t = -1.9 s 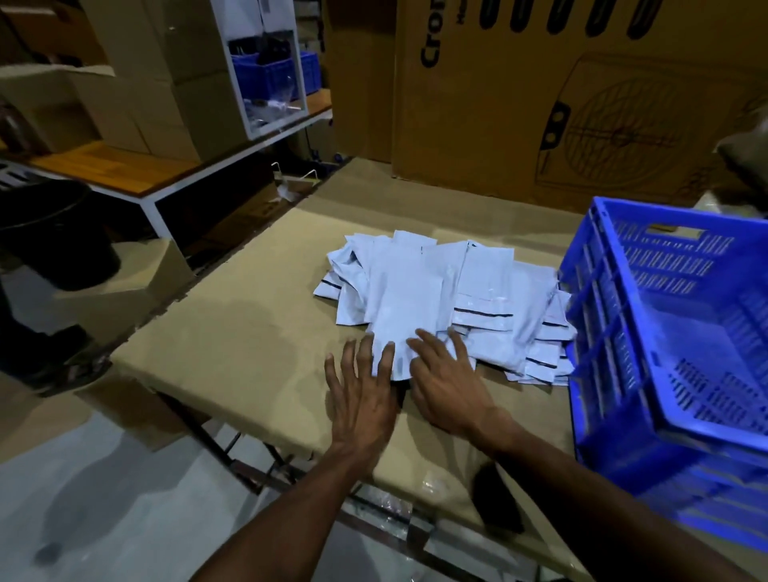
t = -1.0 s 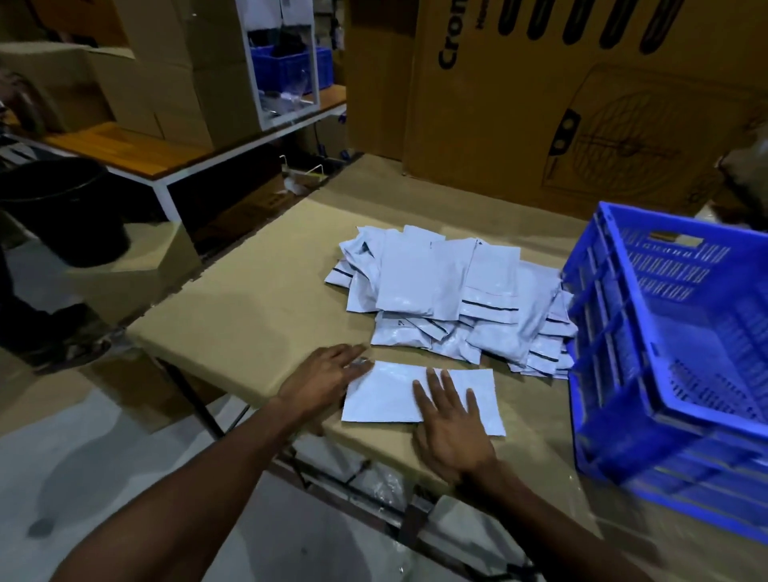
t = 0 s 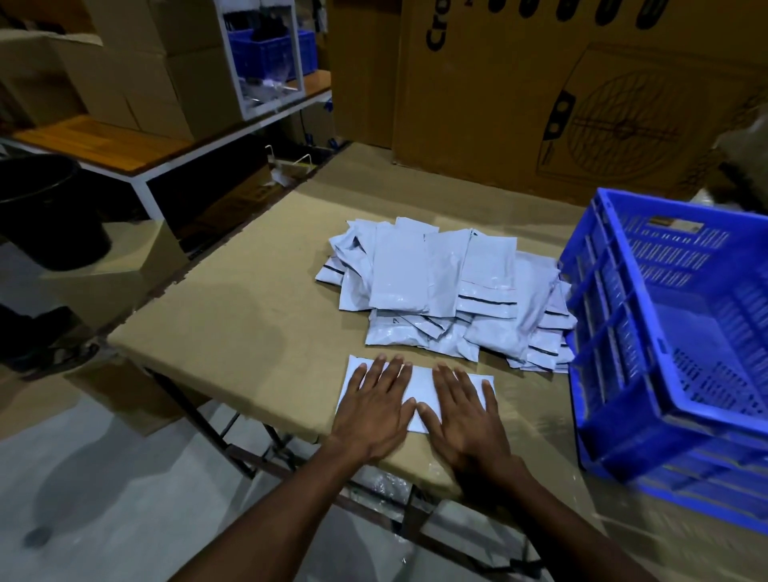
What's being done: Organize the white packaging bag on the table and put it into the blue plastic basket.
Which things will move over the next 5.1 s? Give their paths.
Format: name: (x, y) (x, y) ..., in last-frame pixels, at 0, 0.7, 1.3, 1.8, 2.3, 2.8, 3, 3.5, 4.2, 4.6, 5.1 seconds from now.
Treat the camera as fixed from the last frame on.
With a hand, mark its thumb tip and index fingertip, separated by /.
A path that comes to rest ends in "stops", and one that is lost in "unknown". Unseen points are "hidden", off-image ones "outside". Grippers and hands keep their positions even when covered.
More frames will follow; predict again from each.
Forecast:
white packaging bag: (418, 397) (423, 399) (418, 397) (415, 399) (422, 397) (417, 384) (429, 386) (476, 331) (723, 260) (655, 327) (642, 338)
left hand: (412, 399)/(406, 361) (387, 400)/(379, 358) (387, 398)/(378, 357) (420, 400)/(415, 388) (410, 400)/(392, 356) (391, 407)/(395, 366) (378, 399)/(398, 362) (395, 385)/(369, 332) (475, 397)/(466, 346) (477, 396)/(465, 351) (475, 397)/(462, 356)
right hand: (426, 403)/(437, 381) (400, 399)/(420, 359) (443, 410)/(455, 370) (427, 401)/(427, 378) (430, 435)/(438, 379) (437, 404)/(440, 407) (434, 433)/(411, 423) (489, 339)/(464, 326) (734, 271)/(713, 238) (654, 330)/(634, 301) (614, 326)/(613, 294)

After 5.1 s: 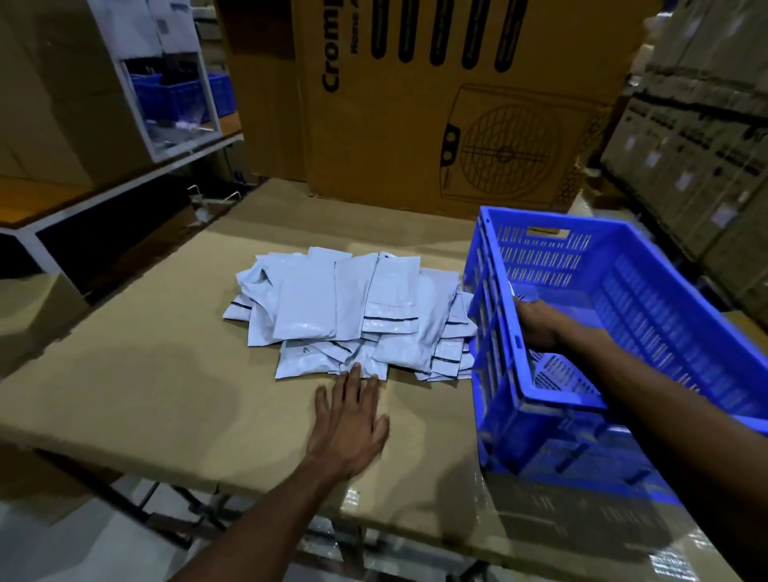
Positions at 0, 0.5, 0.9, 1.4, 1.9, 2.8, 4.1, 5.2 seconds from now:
white packaging bag: (306, 299) (306, 299) (306, 299) (303, 299) (298, 354) (352, 420) (347, 426) (347, 429)
left hand: (384, 415)/(371, 376) (302, 416)/(291, 383) (289, 412)/(278, 377) (289, 408)/(277, 373) (282, 419)/(282, 360) (280, 448)/(305, 395) (320, 423)/(321, 406) (299, 422)/(301, 390)
right hand: (501, 329)/(498, 300) (433, 262)/(427, 242) (336, 341)/(336, 326) (329, 343)/(327, 325) (290, 411)/(302, 382) (352, 468)/(352, 432) (335, 420)/(345, 410) (300, 433)/(320, 399)

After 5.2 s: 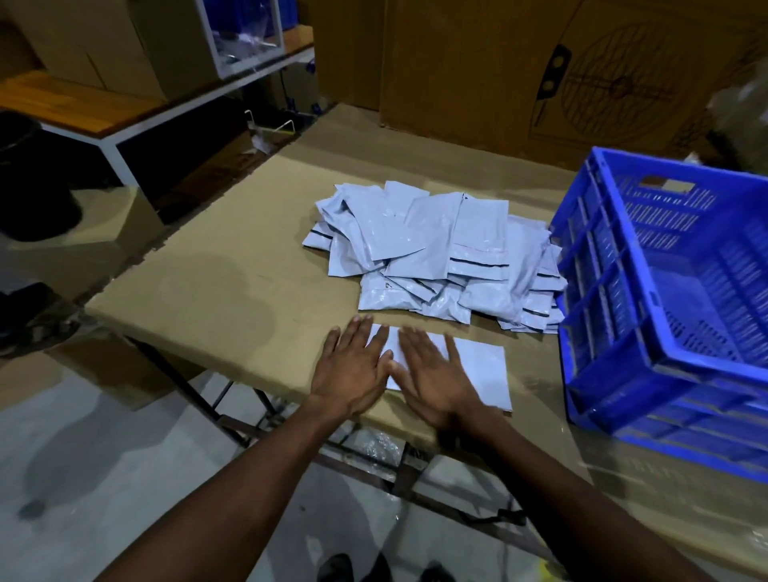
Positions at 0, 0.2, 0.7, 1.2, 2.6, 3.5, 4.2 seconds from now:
white packaging bag: (434, 366) (435, 366) (423, 362) (424, 364) (415, 315) (421, 370) (423, 375)
left hand: (387, 353)/(383, 323) (387, 351)/(381, 324) (386, 340)/(368, 318) (407, 358)/(399, 335) (370, 340)/(338, 296) (399, 362)/(405, 338) (396, 364)/(389, 331)
right hand: (395, 363)/(404, 334) (410, 366)/(421, 340) (456, 367)/(468, 350) (441, 373)/(446, 346) (451, 357)/(441, 350) (414, 381)/(398, 352) (449, 386)/(456, 347)

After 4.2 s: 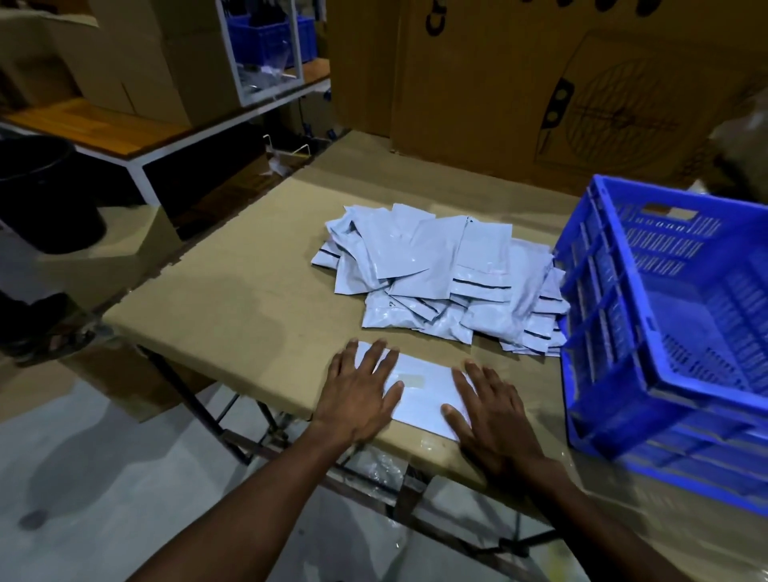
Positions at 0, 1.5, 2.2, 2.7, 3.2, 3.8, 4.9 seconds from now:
white packaging bag: (422, 394) (417, 368) (502, 286) (721, 210) (673, 324) (659, 340) hidden
white packaging bag: (433, 259) (433, 259) (433, 259) (433, 259) (433, 259) (433, 259) (416, 284)
left hand: (397, 381)/(391, 349) (367, 393)/(388, 358) (402, 373)/(375, 323) (462, 380)/(446, 326) (464, 385)/(452, 342) (454, 382)/(446, 342) (397, 356)/(377, 302)
right hand: (449, 405)/(456, 367) (437, 395)/(430, 386) (506, 278)/(491, 267) (705, 219)/(697, 200) (666, 322)/(643, 302) (617, 239)/(611, 220) (428, 320)/(428, 321)

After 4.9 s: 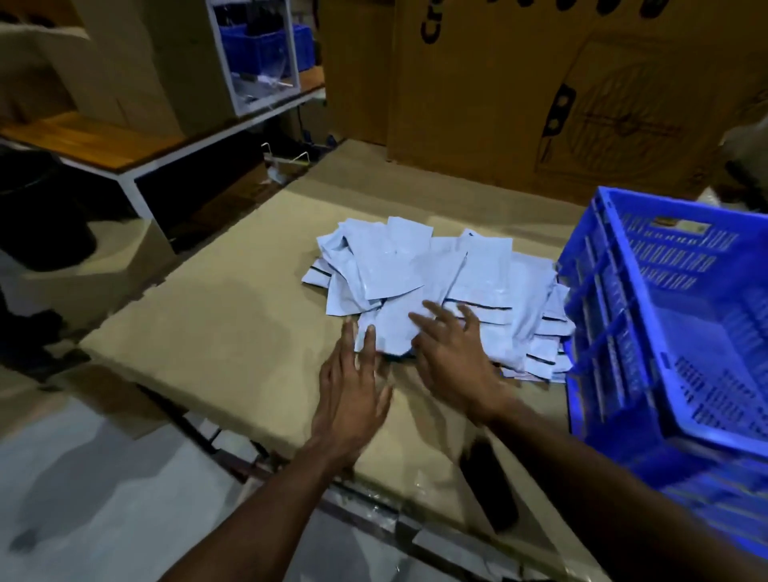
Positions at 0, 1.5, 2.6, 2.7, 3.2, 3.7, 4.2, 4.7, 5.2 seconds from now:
white packaging bag: (410, 306) (418, 418) (413, 418) (417, 418) (421, 418) (408, 420) (415, 419) (417, 416) (412, 387)
left hand: (390, 385)/(368, 327) (411, 399)/(420, 385) (376, 406)/(372, 366) (377, 409)/(373, 368) (377, 404)/(372, 366) (418, 424)/(416, 391) (407, 427)/(399, 380) (400, 418)/(396, 376) (368, 404)/(388, 370)
right hand: (422, 347)/(423, 347) (426, 410)/(424, 401) (439, 427)/(447, 387) (410, 419)/(419, 380) (465, 430)/(470, 390) (440, 431)/(443, 406) (414, 434)/(420, 391) (439, 453)/(440, 419) (438, 442)/(419, 429)

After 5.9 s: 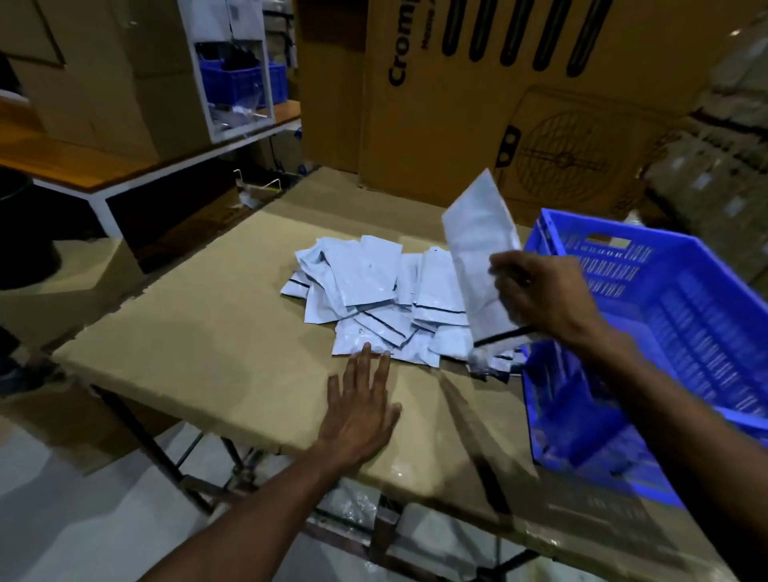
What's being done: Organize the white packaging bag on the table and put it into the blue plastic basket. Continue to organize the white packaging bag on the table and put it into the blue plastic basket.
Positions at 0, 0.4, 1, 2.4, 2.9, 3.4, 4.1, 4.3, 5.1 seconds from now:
white packaging bag: (490, 260) (626, 231) (600, 328) hidden hidden hidden hidden hidden hidden
white packaging bag with black stripe: (440, 286) (440, 286) (440, 286) (441, 282) (418, 372) (409, 411) stops
left hand: (398, 402)/(379, 350) (452, 406)/(441, 358) (451, 404)/(436, 370) (378, 395)/(362, 362) (352, 405)/(369, 365) (319, 406)/(341, 367) (391, 424)/(390, 408) (389, 414)/(383, 389) (370, 409)/(362, 372)
right hand: (503, 276)/(493, 260) (640, 243)/(632, 219) (604, 340)/(581, 323) (460, 326)/(460, 324) (368, 429)/(374, 407) (415, 435)/(391, 405) (404, 418)/(401, 393) (404, 417)/(403, 393) (380, 403)/(389, 373)

